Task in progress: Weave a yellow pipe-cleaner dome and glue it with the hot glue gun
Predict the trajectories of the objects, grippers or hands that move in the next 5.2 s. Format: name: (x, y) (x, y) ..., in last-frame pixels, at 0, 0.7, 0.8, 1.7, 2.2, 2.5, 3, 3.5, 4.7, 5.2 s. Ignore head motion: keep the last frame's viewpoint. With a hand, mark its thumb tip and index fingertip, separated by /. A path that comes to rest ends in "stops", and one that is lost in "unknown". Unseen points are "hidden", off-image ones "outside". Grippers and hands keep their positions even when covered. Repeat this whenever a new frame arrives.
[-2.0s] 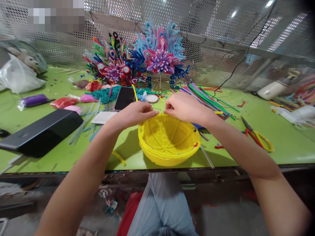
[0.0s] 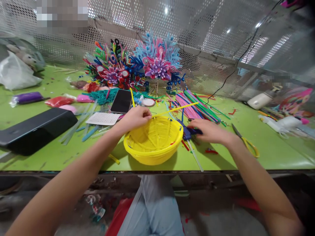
yellow pipe-cleaner dome: (154, 139) (158, 140) (158, 143) (160, 143) (161, 143) (162, 142) (163, 142) stops
blue hot glue gun: (188, 131) (196, 122) (196, 117) (183, 116) (176, 116) (179, 116) (182, 115) (185, 114) (198, 112) (196, 116)
left hand: (150, 118)/(149, 121) (152, 119)/(162, 117) (152, 119)/(161, 119) (150, 119)/(153, 123) stops
right hand: (198, 132)/(188, 126) (200, 127)/(196, 125) (196, 124)/(196, 123) (182, 122)/(189, 123) (179, 121)/(185, 122) (180, 121)/(186, 122) (180, 120)/(186, 122) (184, 120)/(191, 121) (198, 122)/(209, 121) unknown

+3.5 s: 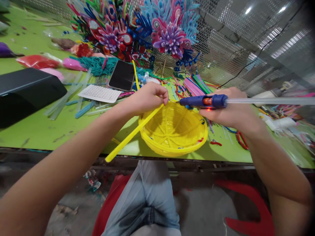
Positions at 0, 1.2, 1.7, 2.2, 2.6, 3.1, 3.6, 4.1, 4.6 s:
blue hot glue gun: (204, 102) (220, 101) (219, 106) (218, 111) (217, 117) stops
left hand: (160, 102)/(163, 106) (159, 104)/(163, 106) (159, 104)/(164, 106) (167, 102)/(168, 102) (167, 102)/(166, 103) (166, 102)/(165, 103) (167, 102)/(165, 103) (165, 103)/(164, 103) (168, 102)/(163, 105)
right hand: (198, 108)/(207, 110) (216, 112)/(232, 112) unknown

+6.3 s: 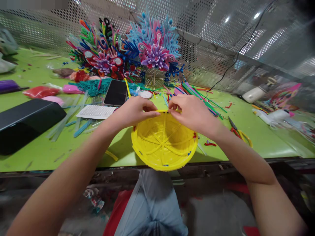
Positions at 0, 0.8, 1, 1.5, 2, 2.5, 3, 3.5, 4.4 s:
yellow pipe-cleaner dome: (164, 140) (165, 140) (165, 141) (163, 141) (158, 134) (154, 127) (155, 130) (152, 135) (154, 136)
blue hot glue gun: (198, 120) (198, 120) (198, 120) (198, 120) (198, 120) (186, 121) (191, 103) (208, 99) (179, 117)
left hand: (159, 114)/(156, 115) (159, 112)/(155, 115) (159, 105)/(153, 116) (160, 111)/(153, 118) (152, 106)/(148, 111) (152, 93)/(145, 103) (153, 104)/(155, 103) (158, 106)/(155, 105) (153, 91)/(158, 104)
right hand: (172, 110)/(169, 111) (168, 111)/(167, 112) (169, 110)/(166, 113) (168, 113)/(163, 113) (179, 100)/(180, 102) (193, 123)/(184, 119) (191, 112)/(190, 108) (194, 104)/(200, 106) (176, 119)/(179, 117)

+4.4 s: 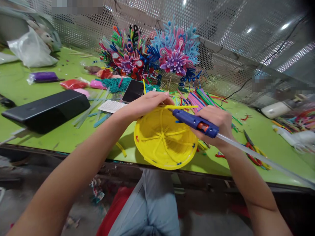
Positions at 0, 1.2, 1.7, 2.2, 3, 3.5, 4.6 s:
yellow pipe-cleaner dome: (165, 138) (167, 132) (167, 132) (167, 131) (168, 131) (169, 130) (172, 131)
blue hot glue gun: (195, 123) (190, 109) (191, 109) (190, 109) (189, 109) (192, 110) (203, 115)
left hand: (172, 94)/(174, 107) (158, 108)/(171, 101) (161, 106)/(171, 101) (158, 108)/(170, 101) (160, 107)/(170, 101) (159, 110)/(169, 100) (160, 110)/(170, 100)
right hand: (190, 125)/(194, 123) (186, 115)/(191, 116) (186, 115)/(191, 116) (184, 116)/(190, 116) (184, 115)/(190, 117) (188, 116)/(195, 117) (195, 118)/(204, 121)

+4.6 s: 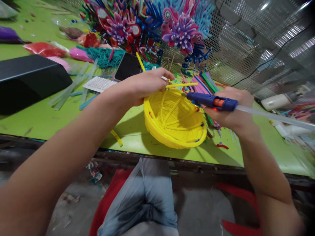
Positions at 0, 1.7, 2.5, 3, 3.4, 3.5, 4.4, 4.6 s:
yellow pipe-cleaner dome: (175, 119) (170, 120) (169, 122) (167, 121) (166, 126) (166, 127) (167, 129) (166, 129)
left hand: (163, 93)/(175, 81) (165, 93)/(173, 81) (166, 94)/(179, 87) (168, 86)/(165, 97) unknown

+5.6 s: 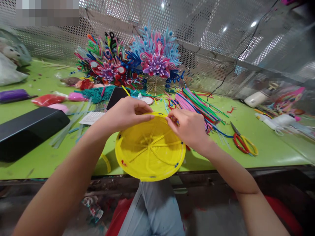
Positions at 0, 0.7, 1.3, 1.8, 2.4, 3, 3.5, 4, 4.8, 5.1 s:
yellow pipe-cleaner dome: (150, 147) (148, 150) (145, 142) (154, 131) (153, 133) (154, 129) (170, 133) stops
blue hot glue gun: hidden hidden (181, 127) hidden hidden (178, 124) (210, 94) (215, 93) (235, 98) (226, 93)
blue pipe cleaner: hidden hidden hidden hidden hidden hidden (196, 107) (196, 106) (195, 86) (190, 107)
left hand: (155, 116)/(152, 118) (153, 117)/(150, 118) (149, 112)/(146, 114) (160, 109)/(158, 108) (160, 112)/(153, 114) (140, 87)/(135, 95) (193, 102)/(185, 106) (208, 102)/(201, 95) (193, 96)/(189, 100) (173, 99)/(173, 95)
right hand: (168, 118)/(169, 119) (165, 115)/(168, 120) (172, 103)/(172, 109) (173, 107)/(163, 116) (172, 109)/(156, 115) (187, 129)/(183, 125) (208, 100)/(203, 100) (212, 96)/(209, 99) (229, 95)/(219, 96) (220, 91)/(214, 96)

